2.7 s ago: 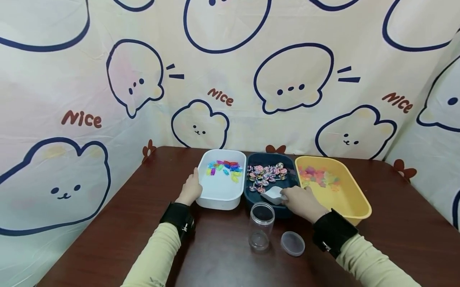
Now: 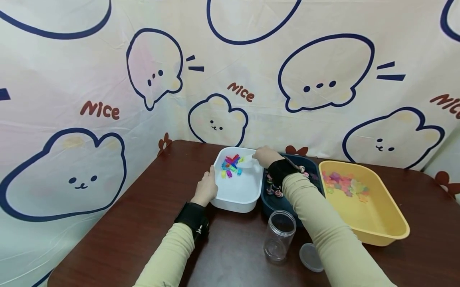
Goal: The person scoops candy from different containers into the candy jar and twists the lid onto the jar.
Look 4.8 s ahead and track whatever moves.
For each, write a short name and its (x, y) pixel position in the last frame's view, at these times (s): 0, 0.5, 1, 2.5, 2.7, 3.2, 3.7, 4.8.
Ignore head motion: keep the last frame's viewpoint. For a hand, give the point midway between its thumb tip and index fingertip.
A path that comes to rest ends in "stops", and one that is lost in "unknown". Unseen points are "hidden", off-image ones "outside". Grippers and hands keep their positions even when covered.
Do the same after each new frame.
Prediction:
white plastic scoop: (245, 161) (234, 168) stops
right hand: (264, 160) (251, 168) (249, 174) stops

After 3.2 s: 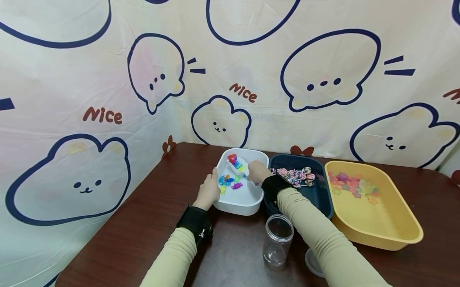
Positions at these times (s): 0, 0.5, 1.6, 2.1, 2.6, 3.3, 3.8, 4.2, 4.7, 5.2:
white plastic scoop: (238, 166) (238, 166) (238, 168) (237, 167) (235, 165) (235, 163) (247, 160) (317, 194) (365, 257) (383, 249)
scoopful of colorful translucent candies: (236, 162) (236, 163) (236, 164) (235, 164) (233, 163) (233, 160) (244, 157) (311, 190) (356, 250) (373, 242)
right hand: (256, 176) (257, 176) (255, 177) (256, 178) (256, 176) (255, 175) (272, 173) (346, 213) outside (429, 279)

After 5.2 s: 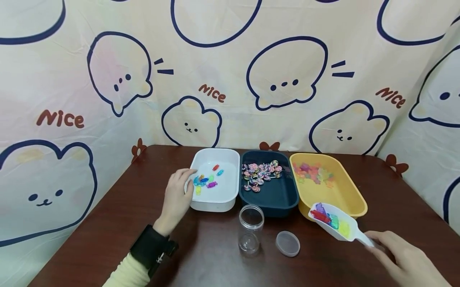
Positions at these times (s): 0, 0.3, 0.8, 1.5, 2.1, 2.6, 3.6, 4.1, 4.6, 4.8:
white plastic scoop: (337, 223) (325, 221) (294, 225) (300, 213) (302, 211) (302, 210) (268, 184) (259, 177) (256, 171) (257, 169)
clear plastic jar: (250, 230) (250, 230) (253, 229) (266, 229) stops
scoopful of colorful translucent candies: (330, 219) (318, 217) (287, 222) (295, 214) (287, 214) (265, 243) stops
scoopful of swirl lollipops: (257, 174) (257, 174) (257, 174) (257, 174) (257, 174) (257, 174) (257, 174) (254, 169) (254, 165) (254, 164)
left hand: (202, 175) (234, 205) (263, 221) (278, 223) (278, 224) (278, 224) (249, 180) stops
right hand: (370, 242) (360, 236) (327, 234) (342, 217) stops

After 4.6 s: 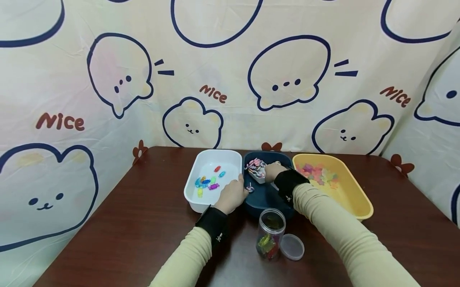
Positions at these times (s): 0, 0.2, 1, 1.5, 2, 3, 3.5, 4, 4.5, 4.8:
white plastic scoop: (259, 172) (259, 170) (259, 170) (260, 170) hidden (267, 167) (282, 179) (301, 194) (298, 214) (299, 214)
scoopful of swirl lollipops: (257, 167) (257, 165) (257, 166) (258, 166) hidden (269, 166) (284, 177) (306, 194) (304, 214) (303, 213)
left hand: (252, 182) (252, 183) (251, 182) (252, 182) (252, 183) (252, 182) (252, 182) (254, 178) (276, 217) (280, 220)

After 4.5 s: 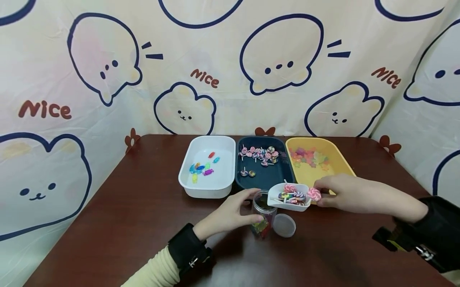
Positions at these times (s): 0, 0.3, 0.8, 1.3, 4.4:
white plastic scoop: (290, 197) (291, 197) (292, 196) (294, 194) (254, 155)
scoopful of swirl lollipops: (294, 195) (294, 194) (295, 193) (273, 202) (264, 222)
left hand: (269, 200) (273, 203) (275, 204) (276, 205) (249, 173)
right hand: (323, 201) (321, 199) (323, 192) (325, 190) (271, 158)

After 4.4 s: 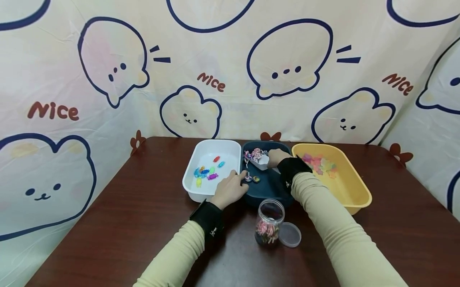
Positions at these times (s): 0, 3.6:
white plastic scoop: (259, 160) (301, 199)
left hand: (254, 178) (267, 182)
right hand: (277, 164) (328, 200)

